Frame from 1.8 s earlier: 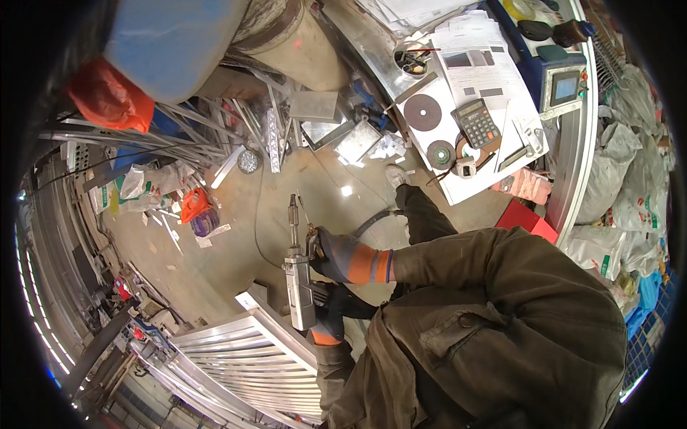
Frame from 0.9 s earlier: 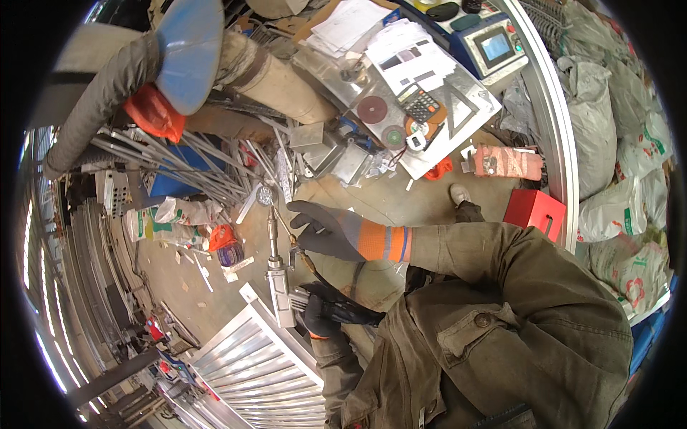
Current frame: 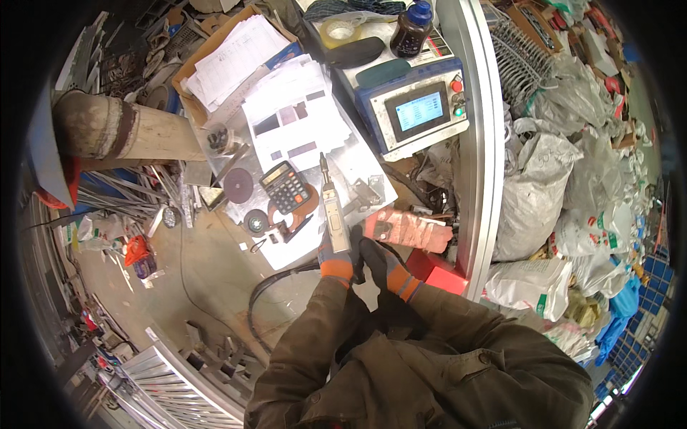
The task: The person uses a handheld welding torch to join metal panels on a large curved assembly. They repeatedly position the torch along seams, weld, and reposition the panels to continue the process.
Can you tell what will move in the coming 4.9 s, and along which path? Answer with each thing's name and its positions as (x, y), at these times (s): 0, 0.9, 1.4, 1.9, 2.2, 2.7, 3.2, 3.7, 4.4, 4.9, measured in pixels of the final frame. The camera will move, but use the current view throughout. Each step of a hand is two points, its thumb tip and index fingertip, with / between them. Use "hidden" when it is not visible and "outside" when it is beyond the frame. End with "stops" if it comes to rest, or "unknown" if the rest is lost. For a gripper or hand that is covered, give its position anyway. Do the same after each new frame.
silver handheld welding torch: (333, 209) (345, 195) (349, 195) (355, 195) (355, 194) (354, 194) (354, 194) (352, 194) (355, 199) (336, 261)
left hand: (353, 232)/(343, 227) (366, 211)/(352, 208) (371, 213)/(359, 212) (376, 210)/(362, 209) (376, 207)/(360, 206) (375, 209)/(363, 211) (374, 214)/(363, 213) (373, 208)/(361, 206) (373, 220)/(361, 215) (346, 292)/(326, 275)
right hand: (364, 242)/(360, 255) (363, 248)/(364, 224) (371, 245)/(373, 221) (373, 247)/(376, 218) (375, 246)/(378, 219) (374, 240)/(376, 214) (376, 240)/(378, 208) (370, 239)/(372, 216) (376, 235)/(377, 223) (349, 275)/(340, 262)

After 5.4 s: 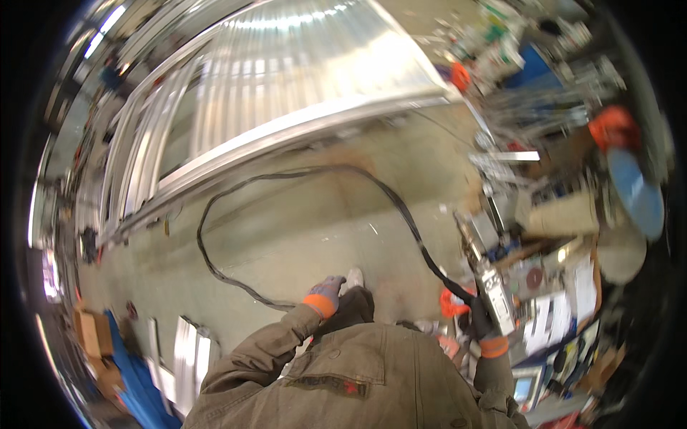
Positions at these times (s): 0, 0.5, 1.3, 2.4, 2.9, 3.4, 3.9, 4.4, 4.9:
silver handheld welding torch: (491, 285) (259, 181) (204, 113) (203, 125) (198, 120) (200, 120) (202, 123) stops
long aluminum slat: hidden (151, 137) (151, 137) (159, 132) (164, 107) (171, 98) (175, 95) (178, 96) (182, 123)
left hand: (351, 294)/(341, 281) (256, 278)/(251, 279) (165, 189)/(162, 192) (176, 175)/(162, 176) (180, 164)/(174, 172) (188, 145)/(182, 151) (193, 139)/(187, 146) (196, 139)/(189, 146) (200, 144)/(190, 151)
right hand: (476, 297)/(479, 287) (272, 204)/(264, 182) (204, 122)/(206, 115) (200, 138)/(196, 131) (195, 128)/(196, 121) (197, 129)/(198, 121) (198, 132)/(202, 123) (198, 131)/(200, 120) (200, 134)/(201, 127)

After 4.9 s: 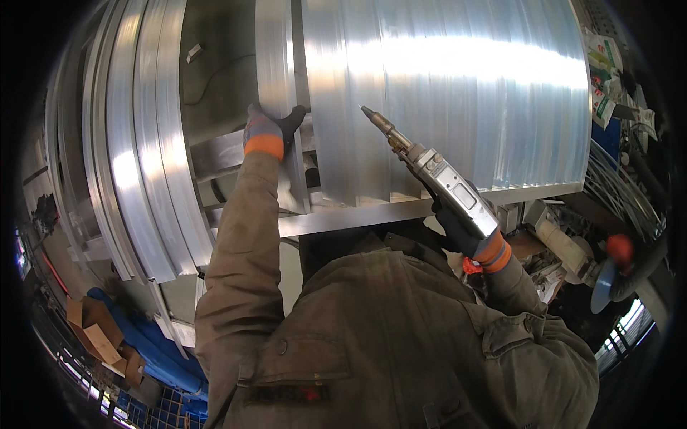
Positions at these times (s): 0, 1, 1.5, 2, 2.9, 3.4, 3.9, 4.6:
silver handheld welding torch: (442, 180) (438, 179) (434, 178) (409, 183) (321, 183) stops
long aluminum slat: (276, 70) (293, 75) (295, 77) (296, 79) (298, 96) stops
left hand: (301, 111)/(255, 106) (312, 109)/(266, 94) (317, 106)/(271, 92) (320, 106)/(275, 92) (328, 108)/(285, 96) stops
right hand: (442, 217)/(440, 193) (440, 211)/(435, 189) (438, 213)/(432, 191) (428, 220)/(414, 195) (337, 206)/(350, 192) (333, 201)/(351, 184) (325, 208)/(334, 190) (331, 208)/(331, 193)

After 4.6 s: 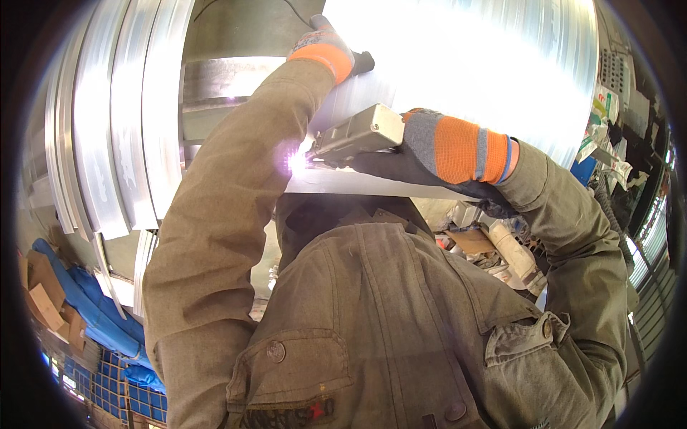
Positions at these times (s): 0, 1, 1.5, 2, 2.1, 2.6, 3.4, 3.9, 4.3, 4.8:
silver handheld welding torch: (353, 137) (365, 138) (373, 140) (379, 141) (381, 141) (389, 143) (400, 147) (433, 135) (430, 134) (424, 144)
long aluminum slat: (346, 34) (345, 34) (345, 35) (344, 33) (344, 33) (343, 32) (341, 32) outside stops
long aluminum slat: (161, 80) (161, 80) (161, 80) (161, 80) (161, 80) (161, 80) (161, 80) (161, 80) (205, 32) outside
left hand: (364, 60)/(311, 30) (365, 60)/(314, 34) (365, 60)/(313, 34) (363, 62)/(313, 33) (364, 62)/(313, 33) (356, 56)/(312, 26) (361, 62)/(309, 28) (175, 76)/(144, 66) (168, 72)/(154, 62) (224, 67)/(169, 58)
right hand: (369, 168)/(363, 151) (382, 174)/(369, 153) (391, 172)/(375, 156) (396, 171)/(379, 158) (396, 172)/(378, 158) (397, 180)/(384, 154) (410, 177)/(394, 148) (445, 169)/(431, 144) (443, 168)/(428, 144) (435, 182)/(422, 151)

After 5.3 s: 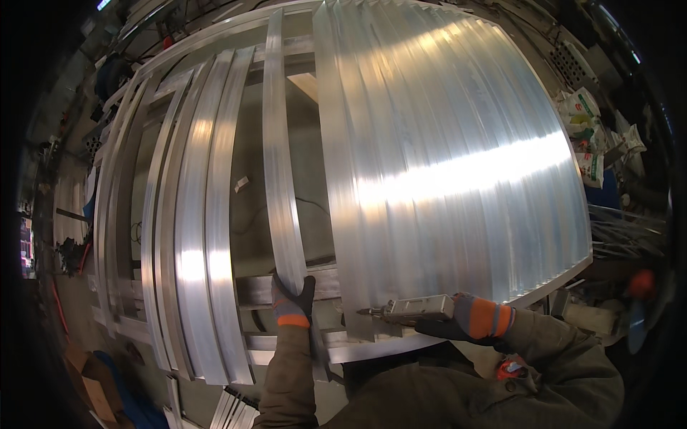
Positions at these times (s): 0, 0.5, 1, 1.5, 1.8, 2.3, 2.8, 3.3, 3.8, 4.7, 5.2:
silver handheld welding torch: (413, 309) (415, 307) (415, 305) (415, 302) (415, 299) (409, 294) (408, 295) (399, 293) (355, 312) (336, 321) (337, 320)
long aluminum slat: (278, 172) (295, 160) (301, 155) (304, 154) (309, 196) (318, 232) (317, 234) stops
left hand: (311, 277)/(276, 270) (318, 251)/(286, 244) (321, 246)/(293, 239) (324, 246)/(292, 239) (332, 248)/(292, 239) (337, 240)/(293, 232) (336, 240)/(296, 235) (335, 241)/(296, 234) (339, 240)/(299, 230) (341, 238)/(307, 231) (340, 238)/(305, 231)
right hand: (429, 331)/(421, 319) (432, 328)/(426, 318) (438, 324)/(434, 315) (435, 320)/(433, 311) (422, 321)/(411, 305) (418, 312)/(408, 299) (415, 311)/(409, 300) (407, 311)/(399, 298) (368, 333)/(365, 322) (346, 328)/(346, 323) (353, 332)/(356, 322)

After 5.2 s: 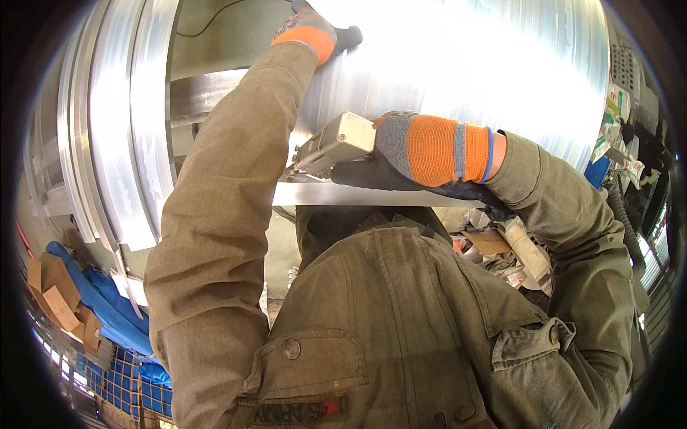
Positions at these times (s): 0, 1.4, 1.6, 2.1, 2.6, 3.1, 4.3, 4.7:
silver handheld welding torch: (331, 148) (345, 145) (349, 145) (354, 145) (361, 146) (368, 148) (390, 151) (418, 133)
long aluminum slat: (332, 19) hidden hidden hidden (338, 29) (342, 31) (339, 42) (339, 42)
right hand: (357, 173)/(356, 156) (362, 179)/(348, 159) (370, 178)/(357, 158) (372, 175)/(360, 157) (387, 176)/(383, 156) (393, 178)/(390, 158) (416, 183)/(398, 160) (435, 175)/(420, 146)

